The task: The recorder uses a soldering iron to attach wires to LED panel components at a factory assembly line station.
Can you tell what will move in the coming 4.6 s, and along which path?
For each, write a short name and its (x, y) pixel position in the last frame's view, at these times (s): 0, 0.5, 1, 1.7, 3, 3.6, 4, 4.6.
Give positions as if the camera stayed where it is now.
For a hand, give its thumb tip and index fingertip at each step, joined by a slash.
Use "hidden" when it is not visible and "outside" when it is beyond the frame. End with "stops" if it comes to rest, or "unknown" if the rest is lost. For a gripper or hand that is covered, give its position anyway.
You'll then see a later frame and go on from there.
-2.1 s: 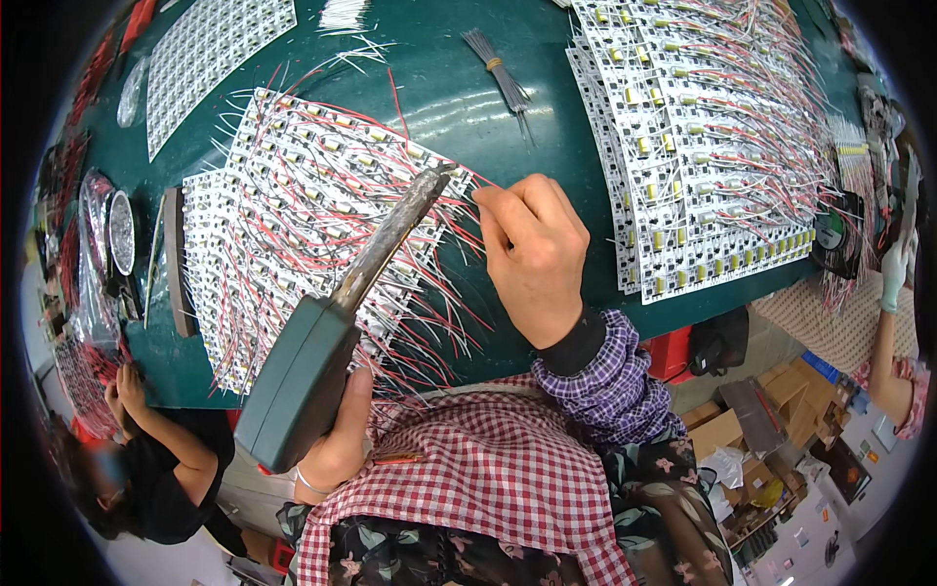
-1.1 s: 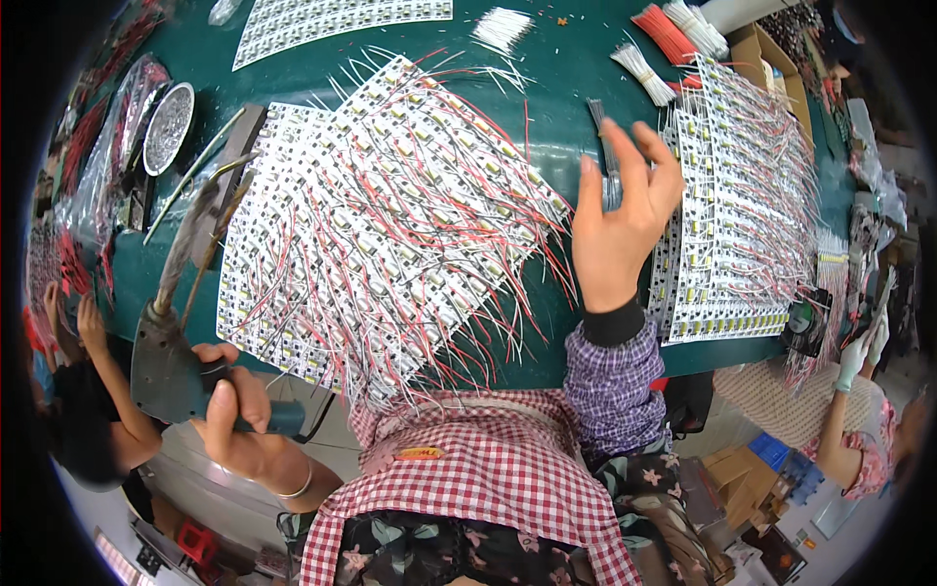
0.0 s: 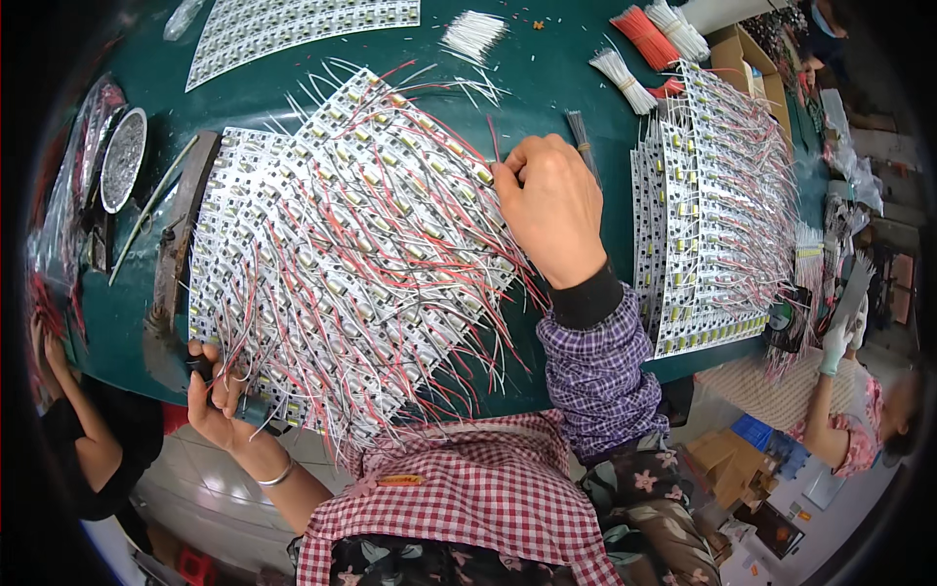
dark green soldering gun: (165, 318) (161, 320) (157, 318) (160, 309) (157, 293) stops
short loose red wire: (495, 142) (535, 77) (539, 67) stops
left hand: (192, 372)/(193, 351) (194, 373)/(196, 349) (188, 370)/(191, 348) (191, 359)/(195, 331) (190, 342)/(194, 315) (188, 333)/(193, 305) stops
right hand: (501, 166)/(518, 171) (536, 120)/(564, 74) (460, 211)/(460, 192) (428, 301)/(405, 262) (477, 316)/(482, 312) (462, 329)/(469, 329) (465, 330)/(474, 331) (424, 397)/(422, 383)

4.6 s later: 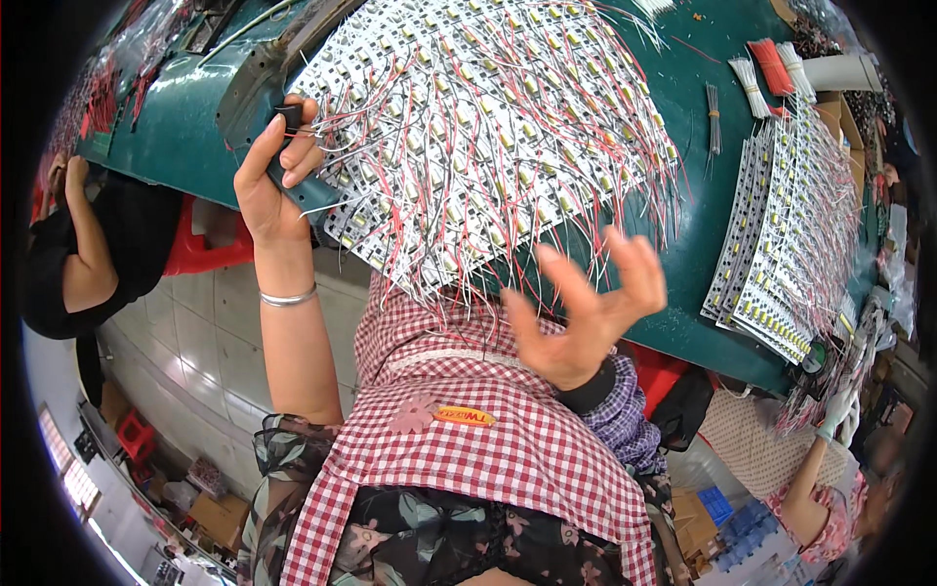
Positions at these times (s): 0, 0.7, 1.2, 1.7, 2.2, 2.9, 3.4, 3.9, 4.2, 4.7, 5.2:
dark green soldering gun: (263, 66) (264, 63) (269, 61) (274, 60) (272, 62) (266, 74) (263, 75) (264, 71) (260, 75) (253, 91) (238, 103)
left hand: (272, 125)/(292, 101) (276, 121)/(295, 98) (277, 122)/(301, 96) (284, 126)/(304, 99) (286, 131)/(307, 101) (275, 149)/(296, 119) (268, 154)/(291, 124) (267, 153)/(291, 122) (267, 154)/(290, 120) (260, 165)/(280, 135) (248, 169)/(264, 146)
right hand: (516, 286)/(539, 251) (492, 285)/(498, 276) (492, 297)/(502, 279) (447, 296)/(437, 246) (426, 307)/(406, 231) (445, 260)/(475, 166) (437, 278)/(472, 175) (428, 253)/(436, 172) (433, 257)/(436, 176) (479, 202)/(500, 133) (592, 131)/(610, 103)

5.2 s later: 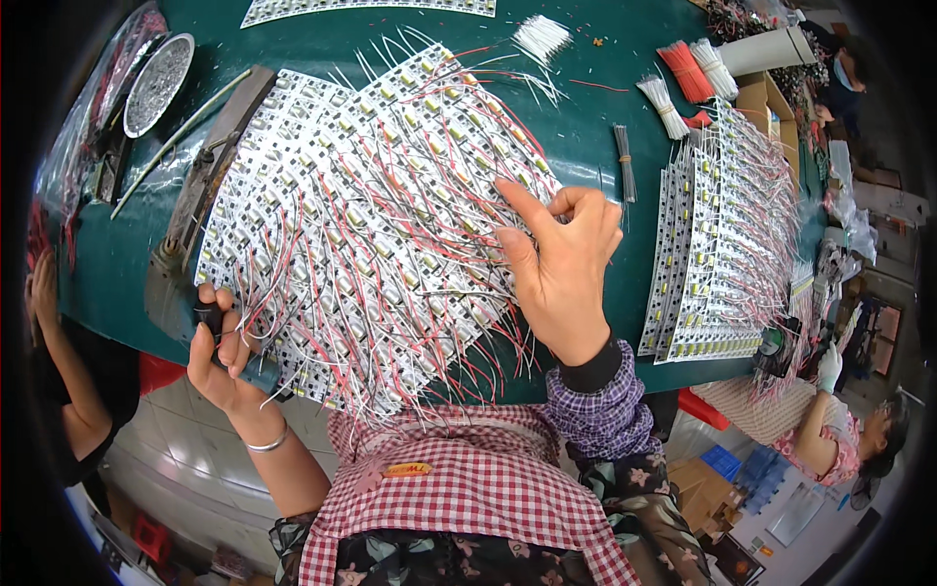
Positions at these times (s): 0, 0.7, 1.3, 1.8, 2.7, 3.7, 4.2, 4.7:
left hand: (199, 325)/(205, 296) (195, 332)/(203, 302) (202, 332)/(212, 292) (208, 330)/(216, 290) (211, 327)/(220, 284) (205, 337)/(215, 297) (200, 339)/(210, 301) (199, 340)/(204, 303)
right hand: (492, 234)/(508, 191) (472, 199)/(495, 152) (395, 292)/(410, 222) (369, 333)/(361, 270) (336, 396)/(316, 343) (343, 287)/(338, 234) (366, 263)/(361, 212) (383, 250)/(381, 204)

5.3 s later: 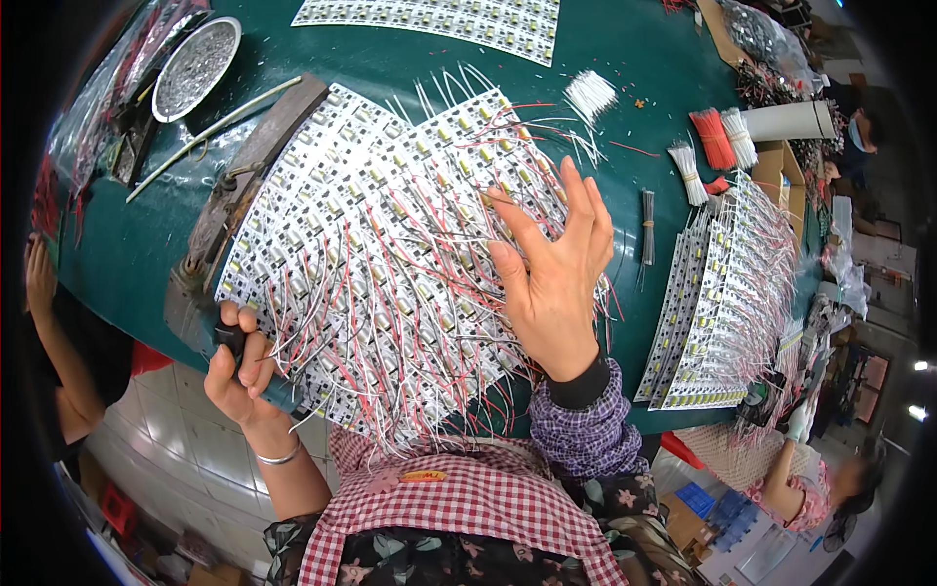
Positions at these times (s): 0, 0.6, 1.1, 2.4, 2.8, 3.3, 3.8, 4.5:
dark green soldering gun: (189, 281) (187, 284) (195, 282) (205, 270) (190, 261) (192, 283) (193, 278) (181, 254)
white LED panel with red and white wires: (417, 271) (417, 271) (417, 271) (417, 271) (417, 271) (417, 271) (417, 271) (423, 249)
left hand: (220, 347)/(226, 317) (217, 348)/(223, 316) (223, 355)/(230, 321) (232, 356)/(245, 314) (217, 334)/(232, 292) (223, 327)/(235, 294) (218, 324)/(234, 288) (201, 295)/(207, 279)
right hand: (494, 242)/(497, 202) (603, 212)/(613, 176) (504, 177)/(515, 127) (328, 348)/(301, 298) (443, 400)/(409, 372) (378, 438)/(369, 395) (525, 394)/(527, 361) (550, 261)/(584, 236)

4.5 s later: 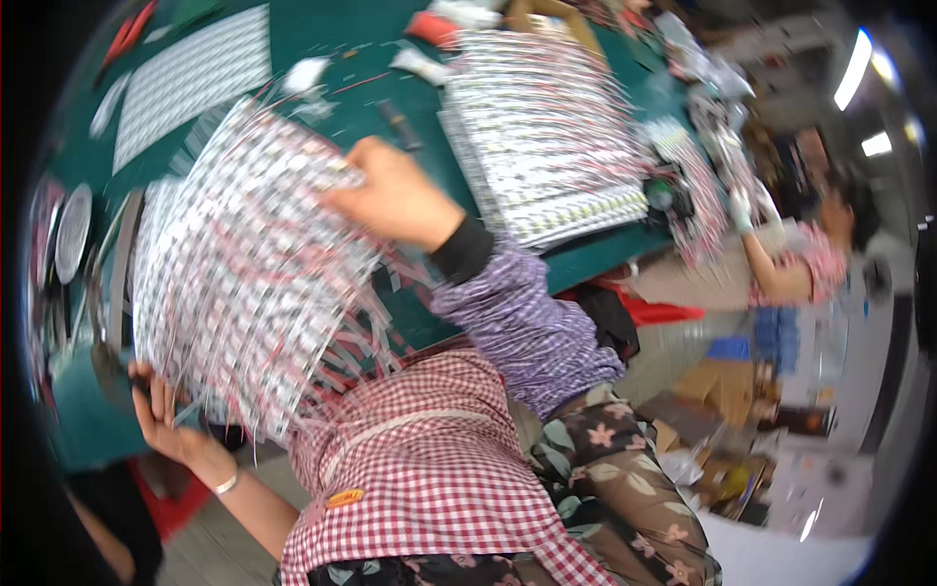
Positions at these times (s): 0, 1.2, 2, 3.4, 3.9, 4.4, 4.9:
dark green soldering gun: (108, 360) hidden (57, 289) (77, 357) (87, 343) (83, 351) (87, 343)
white LED panel with red and white wires: (266, 267) (629, 113) (716, 94) (599, 56) (645, 59) stops
left hand: (134, 389)/(132, 373) (102, 386)/(106, 368) (122, 378)/(113, 364) (117, 428)/(116, 402) (122, 393)/(126, 371) (120, 404)/(121, 380) (123, 403)/(125, 379)
right hand: (326, 198)/(355, 167) (706, 209)/(699, 195) (704, 128)/(706, 123) (636, 37)/(638, 38) (683, 150)/(687, 140) (597, 118)/(598, 130) (637, 106)/(642, 106)

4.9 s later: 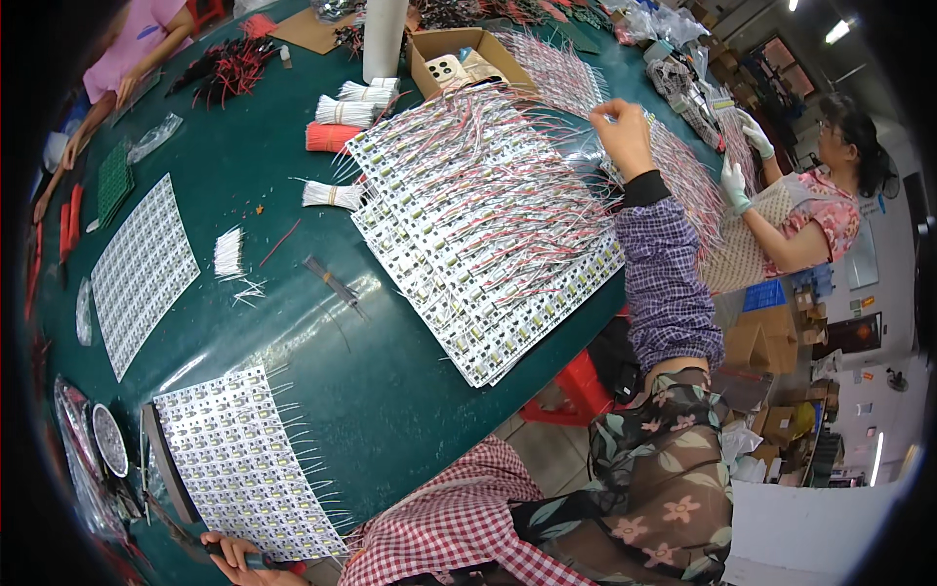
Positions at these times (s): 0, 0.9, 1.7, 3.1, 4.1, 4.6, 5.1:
dark green soldering gun: (164, 517) (168, 520) (183, 541) (236, 575) (311, 507) (311, 536) (282, 553)
white LED panel with red and white wires: (476, 202) (483, 197) (369, 319) (289, 445) stops
left hand: (210, 550)/(205, 534) (216, 549)/(209, 532) (222, 561)/(212, 547) outside/(263, 572) (344, 546)/(327, 541) (345, 558)/(327, 553) (329, 568)/(297, 559)
right hand: (583, 117)/(589, 113) (527, 120)/(529, 120) (521, 133)/(500, 136) (318, 340)/(321, 335) (320, 440)/(316, 439) stops

